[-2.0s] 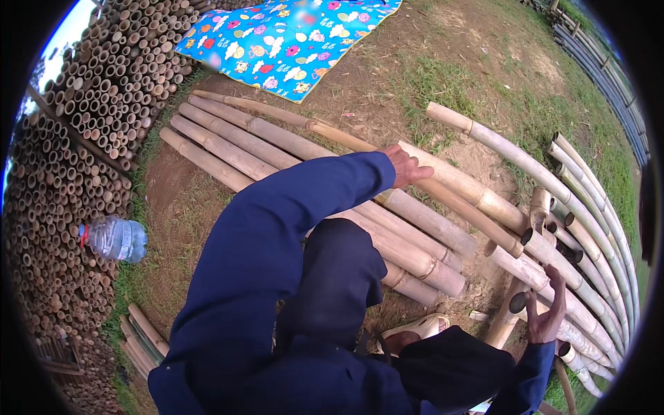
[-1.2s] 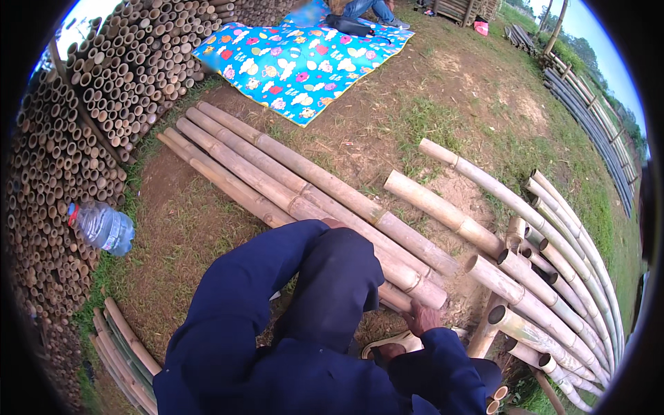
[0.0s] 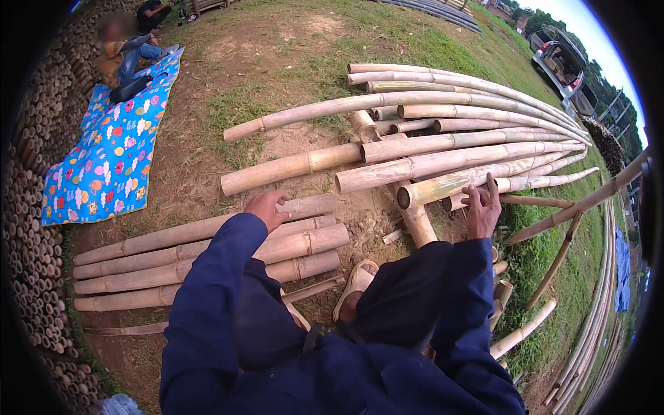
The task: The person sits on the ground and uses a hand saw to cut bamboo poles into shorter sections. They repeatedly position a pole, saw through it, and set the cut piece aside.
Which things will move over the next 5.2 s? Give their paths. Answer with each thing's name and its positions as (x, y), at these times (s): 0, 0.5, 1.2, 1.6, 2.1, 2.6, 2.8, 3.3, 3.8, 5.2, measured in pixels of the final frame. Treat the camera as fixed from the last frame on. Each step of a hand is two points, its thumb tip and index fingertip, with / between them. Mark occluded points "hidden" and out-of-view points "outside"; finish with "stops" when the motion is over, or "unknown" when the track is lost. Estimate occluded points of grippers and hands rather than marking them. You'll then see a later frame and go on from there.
long thick pale bamboo pole: (451, 160) (451, 160) (455, 158) (458, 158) (457, 156) (450, 156) (451, 161) (414, 169) (406, 170) (331, 179)
left hand: (289, 212)/(286, 197) (342, 168)/(330, 163) (358, 200)/(351, 175) (360, 200)/(353, 175) (358, 201)/(352, 179) (343, 206)/(335, 180) (306, 211)/(302, 183) (159, 259)/(161, 228) (254, 167)/(251, 168) (250, 234)/(251, 210)
right hand: (471, 187)/(488, 174) (379, 214)/(386, 204) (375, 212)/(380, 199) (377, 212)/(382, 199) (372, 212)/(377, 199) (365, 214)/(372, 202) (380, 216)/(386, 205) (382, 218)/(388, 207) (371, 218)/(376, 212) (395, 213)/(394, 201)

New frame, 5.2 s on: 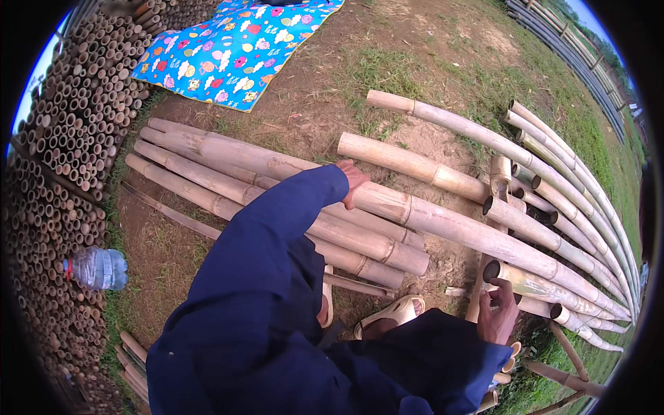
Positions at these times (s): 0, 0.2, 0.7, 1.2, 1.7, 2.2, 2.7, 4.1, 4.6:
long thick pale bamboo pole: (467, 230) (427, 212) (432, 213) (472, 228) (416, 209) (416, 204) (442, 213) (466, 221) (466, 221)
left hand: (345, 205)/(359, 184) (295, 187)/(314, 166) (265, 154)/(270, 148) (429, 213)/(432, 187) (439, 227)/(447, 207) (391, 212)/(405, 188) (368, 202)/(388, 167) (254, 216)/(265, 205) (252, 211)/(252, 218)
right hand: (486, 293)/(493, 282) (486, 296)/(494, 284) (481, 309)/(492, 292) (475, 298)/(487, 278) (482, 298)/(494, 280) (482, 305)/(494, 283) (469, 293)/(484, 274) (374, 291)/(373, 280) (387, 269)/(389, 262)

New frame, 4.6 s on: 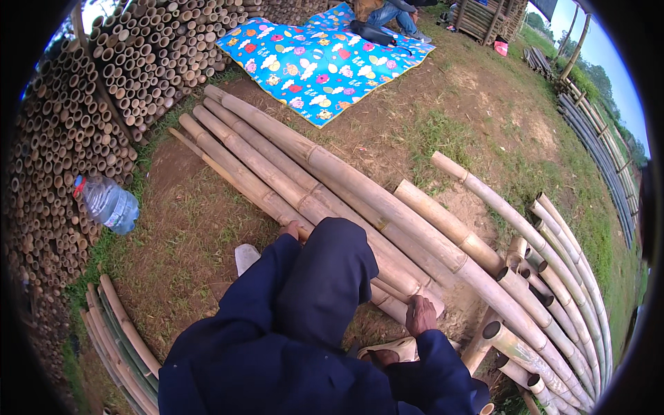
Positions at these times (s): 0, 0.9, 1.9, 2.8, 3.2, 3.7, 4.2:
thin bamboo measuring strip: (280, 219) (342, 173) (403, 197) (421, 224) (429, 233) (405, 205) (400, 201)
left hand: (298, 216)/(293, 223) (341, 164)/(339, 166) (417, 251)/(437, 222) (406, 235)/(427, 216) (408, 241)/(426, 220) (409, 244)/(424, 219) (415, 244)/(432, 217)
right hand: (408, 307)/(413, 301) (443, 278)/(447, 255) (440, 257)/(445, 243) (401, 411)/outside (376, 396)/(383, 402) (378, 402)/(385, 407) outside

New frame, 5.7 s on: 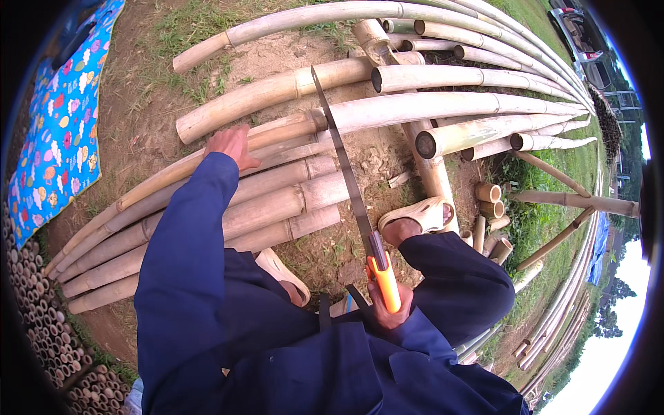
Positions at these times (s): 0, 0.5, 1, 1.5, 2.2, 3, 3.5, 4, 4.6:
thin bamboo measuring strip: (185, 166) (189, 161) (190, 157) (175, 156) stops
hand saw with orange handle: (361, 216) (355, 192) (346, 159) (356, 195) (351, 183) (352, 200) (370, 236) (365, 224) (346, 145)
left hand: (252, 160)/(241, 132) (255, 161)/(244, 130) (254, 161)/(242, 130) (258, 123)/(232, 104) (269, 157)/(256, 128) (266, 153)/(253, 124) (268, 157)/(254, 127) (269, 156)/(256, 127) (273, 155)/(259, 126)
right hand: (363, 271)/(363, 269) (361, 242)/(360, 241) (353, 228)/(358, 237) (367, 258)/(366, 251) (360, 244)/(361, 247) (358, 251)/(365, 228) (372, 285)/(374, 287) (369, 267)/(369, 264) (357, 203)/(357, 200)

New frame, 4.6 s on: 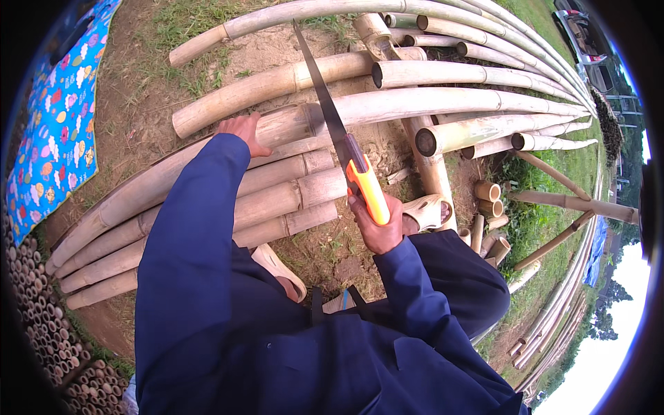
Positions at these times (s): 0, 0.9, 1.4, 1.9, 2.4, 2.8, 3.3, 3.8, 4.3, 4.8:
hand saw with orange handle: (340, 140) (345, 173) (352, 206) (355, 222) (353, 193) (362, 214) (345, 172) (335, 136) (339, 157) (350, 189)
left hand: (266, 150)/(252, 120) (267, 117)/(247, 132) (260, 115)/(244, 128) (259, 116)/(244, 127) (263, 115)/(246, 130) (261, 114)/(245, 129) stops
right hand: (351, 200)/(351, 196) (350, 233)/(352, 231) (358, 264)/(361, 260) (359, 280)/(361, 275) (362, 250)/(364, 252) (370, 269)/(370, 261) (356, 238)/(360, 240) (347, 210)/(350, 218) (352, 231)/(356, 237) (360, 251)/(361, 248)

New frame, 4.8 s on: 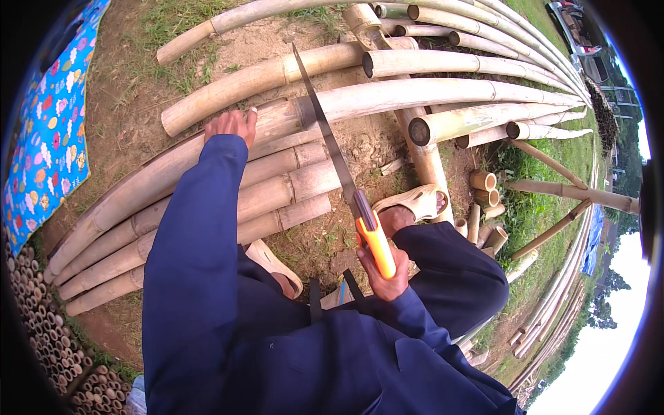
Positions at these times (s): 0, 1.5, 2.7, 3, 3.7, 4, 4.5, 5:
long thick pale bamboo pole: (353, 102) (357, 101) (350, 102) (353, 98) (357, 104) (356, 97) (409, 90) (405, 97)
hand saw with orange handle: (348, 185) (348, 183) (359, 223) (332, 148) (350, 189) (326, 136) (383, 121) (380, 136)
left hand: (252, 109)/(237, 125) (257, 107)/(241, 123) (251, 109)/(236, 124) (251, 108)/(236, 123) (256, 108)/(242, 119) (261, 148)/(243, 117) (298, 134)/(283, 102) (307, 134)/(295, 99)
right hand: (358, 248)/(360, 245) (361, 245)/(363, 248) (364, 272)/(366, 260) (349, 226)/(354, 228) (361, 246)/(363, 240) (335, 202)/(340, 199) (393, 181)/(394, 177) (387, 190)/(388, 188)

